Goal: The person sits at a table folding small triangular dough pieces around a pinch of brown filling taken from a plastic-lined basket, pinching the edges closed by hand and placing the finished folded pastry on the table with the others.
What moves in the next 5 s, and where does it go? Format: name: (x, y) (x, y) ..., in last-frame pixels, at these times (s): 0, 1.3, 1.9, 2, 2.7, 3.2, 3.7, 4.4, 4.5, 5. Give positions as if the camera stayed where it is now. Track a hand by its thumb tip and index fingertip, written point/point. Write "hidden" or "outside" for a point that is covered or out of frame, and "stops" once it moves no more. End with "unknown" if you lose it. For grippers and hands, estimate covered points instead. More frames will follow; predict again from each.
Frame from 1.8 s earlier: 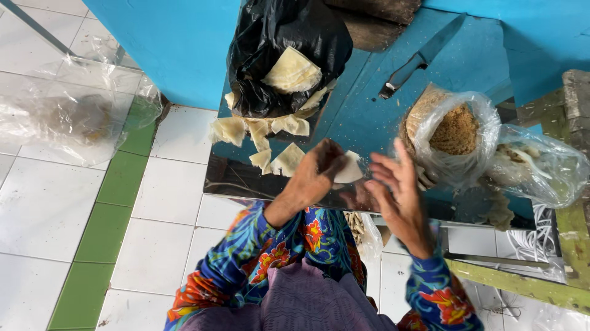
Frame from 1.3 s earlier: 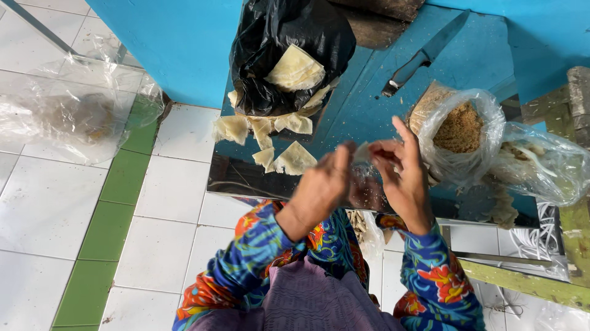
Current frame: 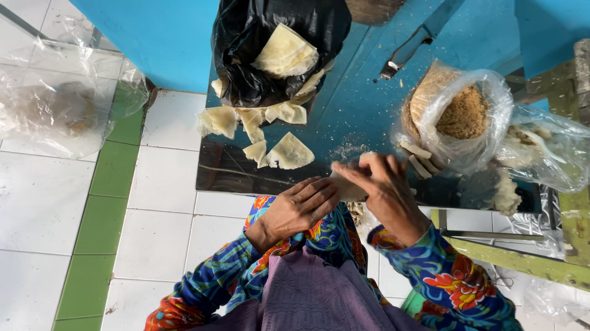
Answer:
triangular dough wrapper: (348, 187) (349, 182) (343, 183) (343, 183) (343, 181) (341, 175) (345, 175) (341, 176) (341, 177) (334, 167)
left hand: (321, 208)/(337, 193) (330, 203)/(333, 191) (330, 202)/(329, 188) (330, 202)/(329, 189) (324, 211)/(339, 190) (334, 195)/(339, 179) (339, 184)/(338, 176) (329, 196)/(333, 177) (329, 200)/(333, 178) (290, 156)/(287, 137)
right hand: (375, 182)/(341, 164) (459, 125)/(468, 104) (360, 205)/(359, 184) (363, 201)/(361, 186) (361, 199)/(355, 176) (350, 183)/(351, 143) (349, 183)/(353, 134) (354, 184)/(353, 149) (355, 188)/(349, 161) (344, 172)/(346, 139)

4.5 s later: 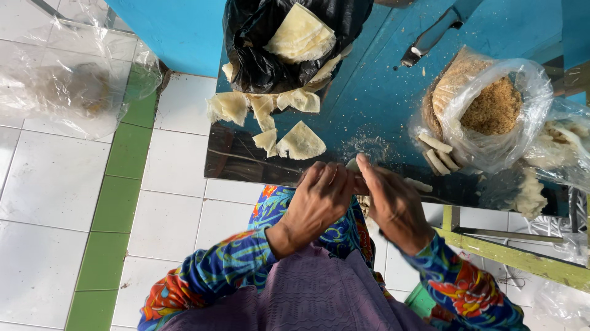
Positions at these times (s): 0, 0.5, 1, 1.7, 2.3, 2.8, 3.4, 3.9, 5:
triangular dough wrapper: (354, 169) (348, 158) hidden hidden hidden hidden hidden hidden hidden
bunch of rolled pastries: (438, 154) (438, 154) (425, 146) (404, 227) hidden hidden hidden hidden hidden
triangular dough wrapper: (301, 142) (310, 142) (325, 133) (338, 150) (357, 168) (394, 172) (375, 166) stops
triangular dough wrapper: hidden hidden hidden hidden hidden (337, 161) (312, 143) stops
left hand: (340, 192)/(345, 169) (302, 145)/(299, 125) (313, 140)/(315, 130) (327, 142)/(329, 127) (344, 157)/(352, 144) (327, 158)/(334, 136) (339, 185)/(354, 170) (348, 201)/(363, 174) (349, 175)/(350, 167)
right hand: (369, 180)/(364, 152) (358, 164)/(362, 130) (434, 157)/(444, 125) (401, 236)/(415, 210) (354, 201)/(370, 178) (411, 158)/(416, 138) (495, 196)/(496, 172) (517, 219)/(511, 194) (502, 120)/(495, 100)

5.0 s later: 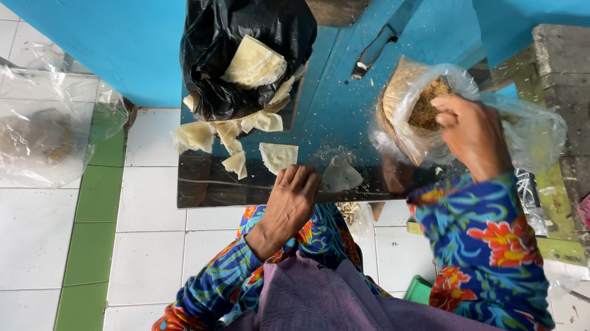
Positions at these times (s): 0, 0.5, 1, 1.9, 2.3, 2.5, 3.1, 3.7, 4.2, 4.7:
triangular dough wrapper: (340, 176) (340, 176) (338, 178) (340, 169) (340, 166) (340, 164) (342, 162) (340, 162) (340, 167) (340, 170)
left hand: (319, 186)/(320, 178) (318, 185)/(321, 178) (325, 187)/(326, 180) (332, 192)/(336, 181) (335, 191)/(332, 179) (333, 184)/(335, 173) (335, 178)/(335, 168) (334, 180)/(333, 166) (325, 182)/(324, 169) (336, 188)/(332, 158)
right hand: (445, 118)/(436, 101) (428, 117)/(434, 100) (347, 186)/(342, 170) (356, 189)/(354, 157) (349, 172)/(343, 138) (352, 172)/(345, 137) (351, 170)/(344, 135) (348, 171)/(344, 137) (348, 171)/(343, 145) (351, 184)/(348, 155)

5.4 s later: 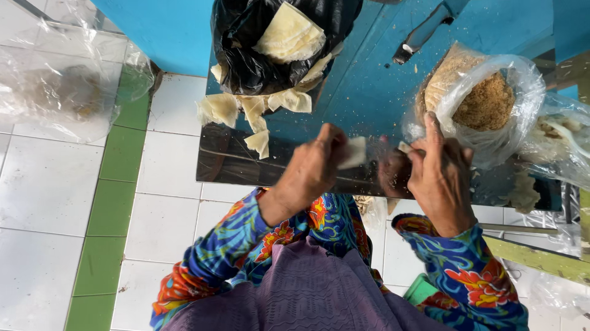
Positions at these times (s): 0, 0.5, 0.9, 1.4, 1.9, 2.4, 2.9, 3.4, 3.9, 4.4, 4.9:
triangular dough wrapper: (406, 148) (412, 150) (417, 151) stops
triangular dough wrapper: (351, 153) (363, 174) (364, 177) (368, 175) (368, 175) (371, 174) (370, 174) (370, 174) (366, 174) (370, 173) (367, 168)
left hand: (339, 147)/(337, 139) (349, 193)/(347, 171) (348, 201)/(353, 183) (348, 201)/(357, 182) (352, 198)/(360, 178) (351, 198)/(360, 179) (354, 195)/(357, 179) (351, 181)/(352, 171) (349, 177)/(346, 173) (352, 186)/(360, 176) (352, 187)/(362, 172)
right hand: (411, 154)/(428, 117) (443, 177)/(415, 149) (390, 175)/(368, 148) (511, 211)/(498, 181) (491, 203)/(463, 185) (400, 177)/(382, 154) (474, 112)/(472, 97) (466, 113)/(479, 101) (387, 186)/(379, 172) (391, 180)/(395, 154) (371, 191)/(379, 157)

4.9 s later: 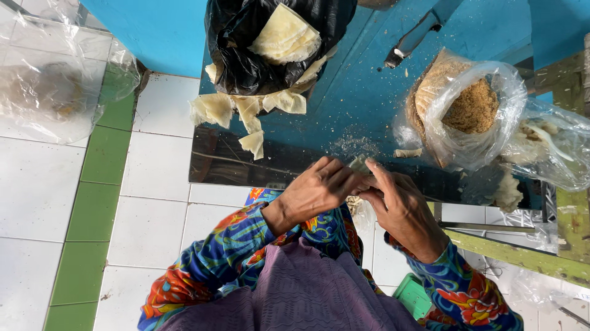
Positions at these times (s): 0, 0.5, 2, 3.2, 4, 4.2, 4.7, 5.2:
stack of dough wrappers: (286, 35) (286, 35) (286, 35) (292, 49) (325, 155) (299, 183) (401, 130) (308, 166)
black plastic bag: (278, 37) (278, 37) (278, 37) (275, 55) (277, 14) stops
left hand: (344, 188)/(354, 173) (347, 186)/(350, 175) (350, 180)/(355, 147) (276, 45)/(262, 18) (309, 147)/(306, 111) (268, 155)/(298, 117) (196, 168)/(235, 120) (204, 153)/(231, 135)
right hand: (364, 193)/(371, 159) (367, 181)/(369, 152) (379, 184)/(374, 150) (369, 214)/(376, 200) (343, 149)/(360, 83) (329, 174)/(340, 123) (411, 141)/(413, 89) (323, 139)/(328, 69)

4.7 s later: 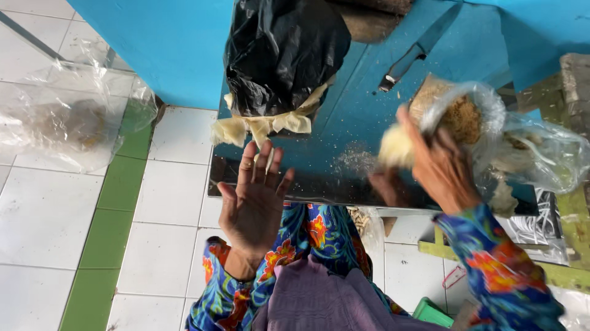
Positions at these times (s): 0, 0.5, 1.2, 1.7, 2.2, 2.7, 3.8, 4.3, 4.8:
stack of dough wrappers: (396, 147) (314, 181) (284, 169) (295, 168) (291, 172) stops
triangular dough wrapper: hidden hidden hidden (362, 133) (360, 173) (364, 181) stops
left hand: (216, 182)/(249, 140) (221, 170)/(245, 154) (225, 174)/(234, 165) (292, 188)/(292, 178) (340, 204)/(347, 187) (335, 209)/(345, 194) (334, 207)/(348, 192) stops
right hand: (408, 157)/(404, 110) (327, 157)/(328, 97) (301, 172)/(291, 129) (367, 139)/(379, 99) (372, 187)/(377, 151) (399, 165)/(416, 136) (488, 239)/(481, 207) (384, 195)/(367, 171) (381, 185)/(378, 160)

